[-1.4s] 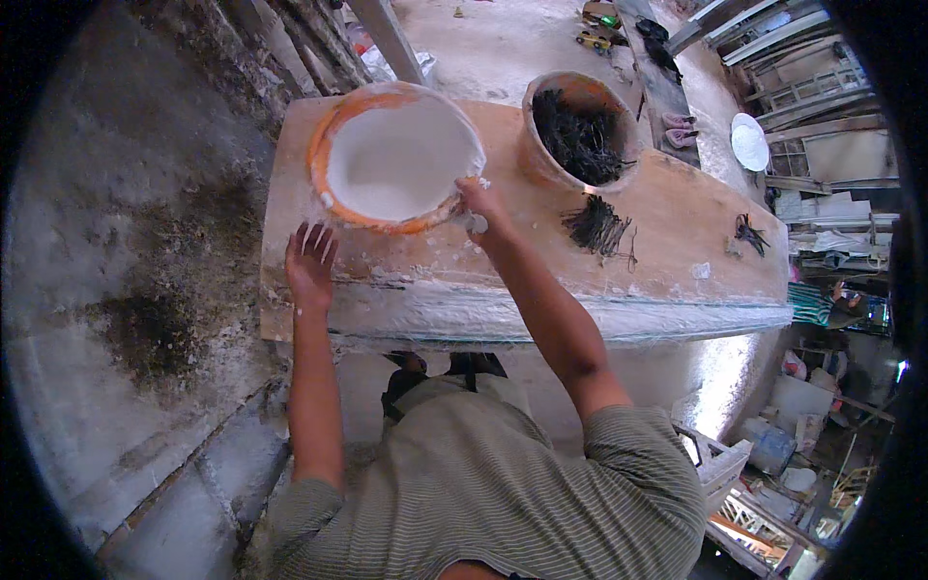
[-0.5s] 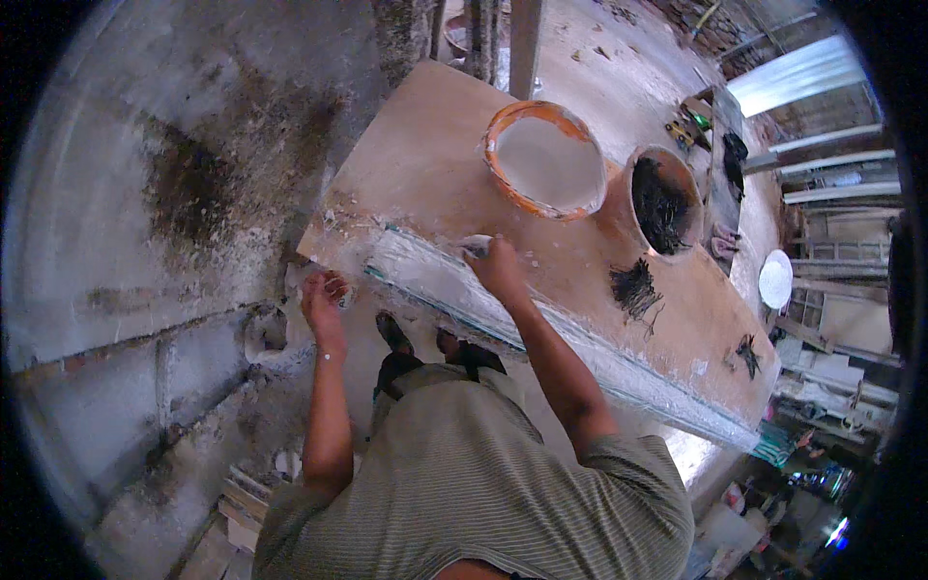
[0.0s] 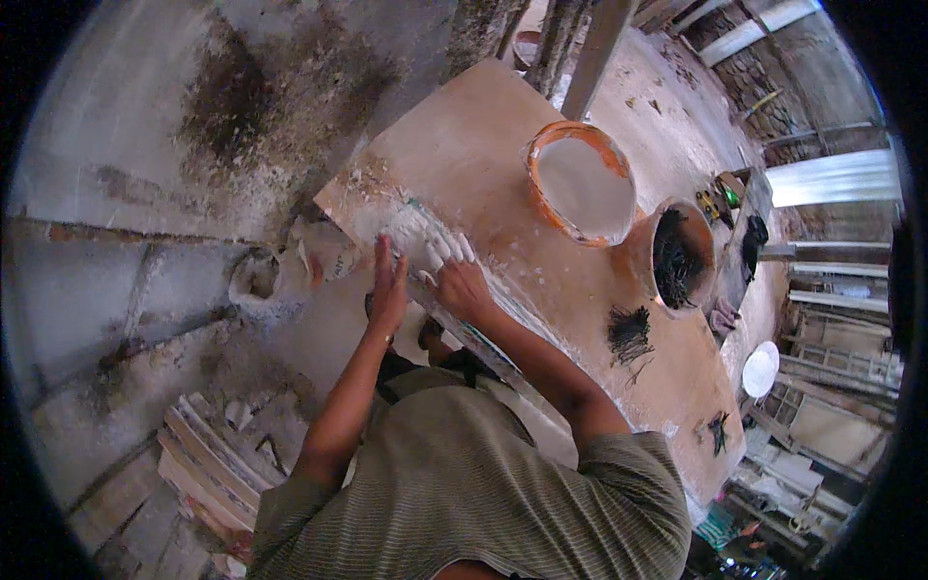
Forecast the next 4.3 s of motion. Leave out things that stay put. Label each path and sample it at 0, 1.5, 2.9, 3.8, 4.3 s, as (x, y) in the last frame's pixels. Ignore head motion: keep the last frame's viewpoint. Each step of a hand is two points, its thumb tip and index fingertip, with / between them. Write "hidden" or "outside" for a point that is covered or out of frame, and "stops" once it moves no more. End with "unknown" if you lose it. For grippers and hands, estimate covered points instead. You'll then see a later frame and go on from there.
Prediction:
left hand: (403, 259)/(384, 236) (622, 445)/(601, 430) (689, 512)/(683, 505) (688, 521)/(679, 513) (681, 525)/(671, 516)
right hand: (428, 273)/(436, 262) (603, 441)/(606, 432) (678, 508)/(680, 502) (681, 521)/(688, 511) (686, 515)/(689, 507)

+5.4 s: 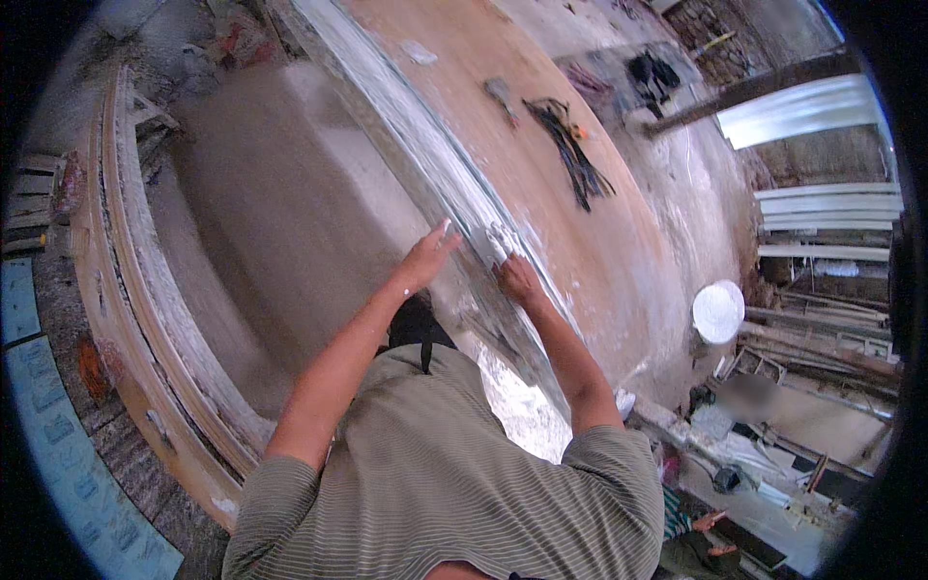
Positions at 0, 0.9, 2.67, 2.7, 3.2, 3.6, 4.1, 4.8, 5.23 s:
long bent black string: outside outside outside outside outside (378, 13) (398, 2) outside outside
left hand: (459, 238)/(445, 221) (295, 16)/(299, 21) outside outside outside outside stops
right hand: (494, 268)/(506, 272) (325, 38)/(338, 41) outside outside outside (364, 22)/(365, 33) (385, 10)/(389, 13) outside/(376, 6) outside

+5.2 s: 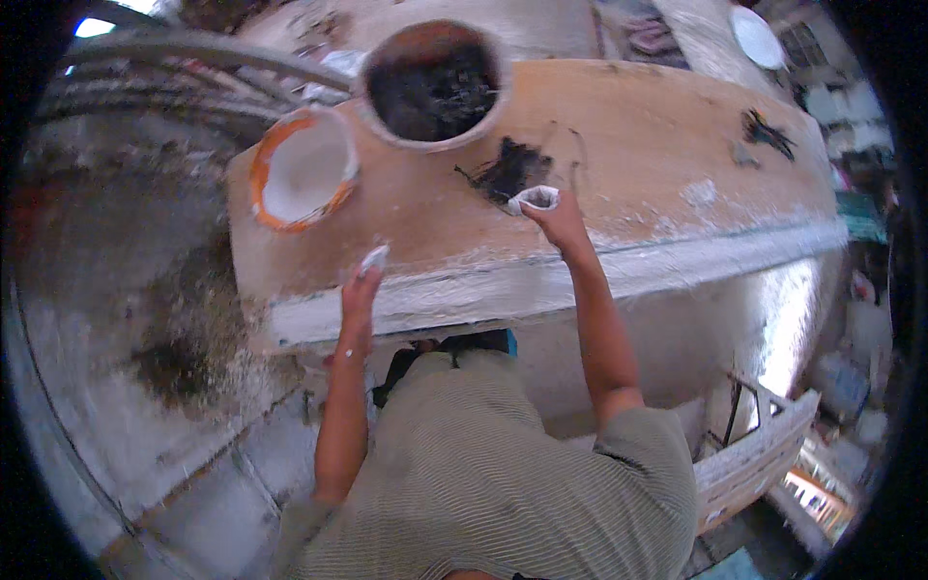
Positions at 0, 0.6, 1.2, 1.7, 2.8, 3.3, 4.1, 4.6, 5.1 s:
small bunch of black strings: (519, 196) (303, 289) (236, 316) (230, 327) (238, 326) (267, 297) (283, 316) (288, 325) (292, 334)
left hand: (377, 267)/(376, 255) (286, 293)/(290, 287) (225, 322)/(225, 318) (223, 334)/(225, 332) (232, 336)/(233, 330) (257, 305)/(260, 302) (284, 316)/(285, 316) (287, 324)/(286, 322) (292, 333)/(295, 331)
right hand: (518, 206)/(520, 204) (325, 291)/(328, 275) (336, 258)/(343, 246) (296, 288)/(302, 279) (329, 313)/(327, 304) (285, 298)/(293, 282) (294, 317)/(295, 304) (384, 272)/(417, 277) (276, 306)/(281, 286)

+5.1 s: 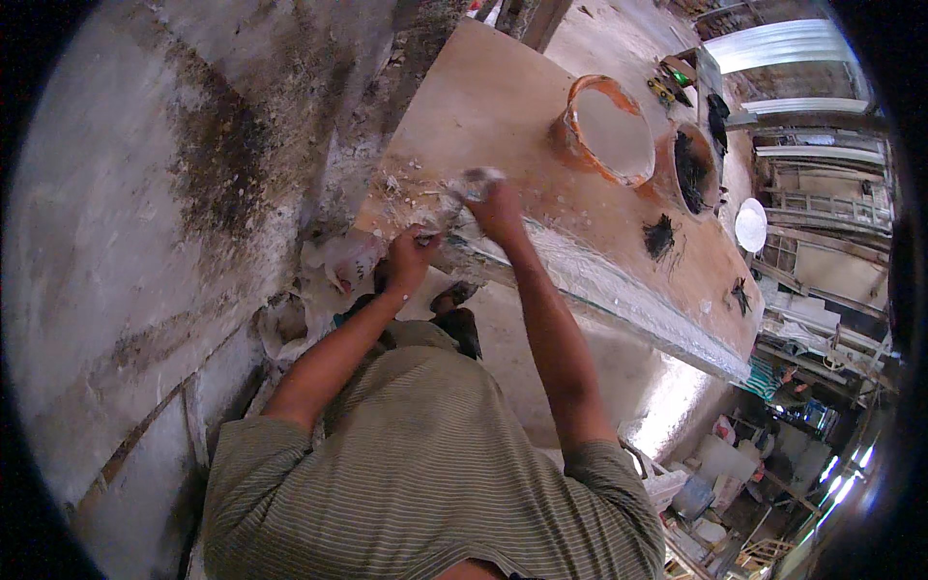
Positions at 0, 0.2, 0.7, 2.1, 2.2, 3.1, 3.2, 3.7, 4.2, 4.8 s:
small bunch of black strings: (432, 236) (433, 233) (436, 224) (427, 244) (429, 250) (420, 217) (426, 212) (414, 196) stops
left hand: (440, 236)/(433, 234) (436, 249)/(431, 242) (438, 225)/(436, 223) (440, 248)/(436, 242) (440, 254)/(436, 246) (432, 220)/(426, 215) (439, 215)/(431, 209) (424, 197)/(417, 193) stops
right hand: (458, 197)/(473, 181) (389, 211)/(407, 198) (465, 181)/(475, 176) (442, 211)/(459, 204) (437, 227)/(453, 214) (557, 248)/(563, 253) (576, 264)/(586, 264) (457, 260)/(477, 221) (452, 247)/(472, 212) (447, 262)/(449, 234)

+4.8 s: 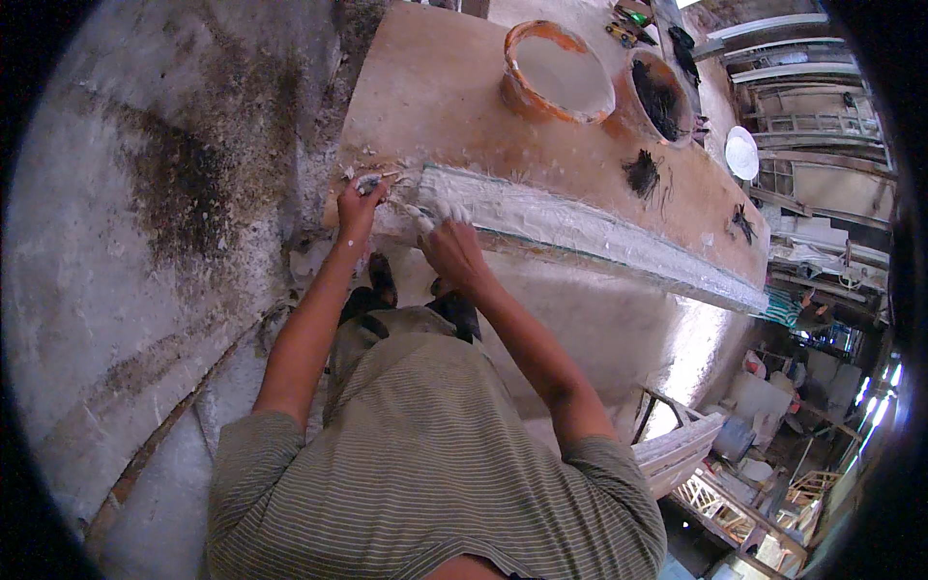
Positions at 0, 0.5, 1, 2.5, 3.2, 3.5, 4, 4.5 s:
left hand: (385, 183)/(378, 180) (380, 188)/(366, 181) (359, 178)/(348, 169) (474, 246)/(499, 223) (468, 229)/(500, 201) (496, 245)/(519, 221) (456, 215)/(487, 198) (468, 231)/(490, 201)
right hand: (421, 239)/(417, 211) (464, 212)/(476, 193) (426, 215)/(436, 189) (505, 215)/(511, 222) (533, 217)/(539, 227) (527, 211)/(539, 218) (497, 215)/(507, 213) (508, 217)/(521, 220)

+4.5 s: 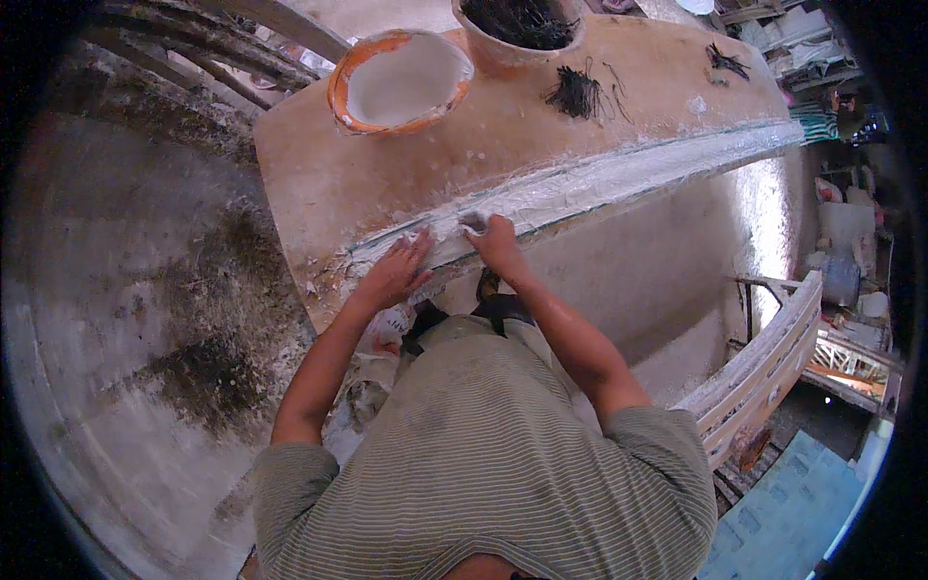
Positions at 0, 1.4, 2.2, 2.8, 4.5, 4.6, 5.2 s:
left hand: (428, 272)/(430, 236) (394, 282)/(401, 252) (428, 271)/(439, 227) (537, 225)/(549, 188) (376, 284)/(384, 255) (375, 287)/(385, 258) (380, 257)/(392, 229)
right hand: (461, 233)/(477, 225) (451, 260)/(453, 225) (494, 189)/(523, 190) (566, 177)/(573, 192) (423, 271)/(436, 234) (428, 268)/(444, 230) (365, 310)/(385, 305)

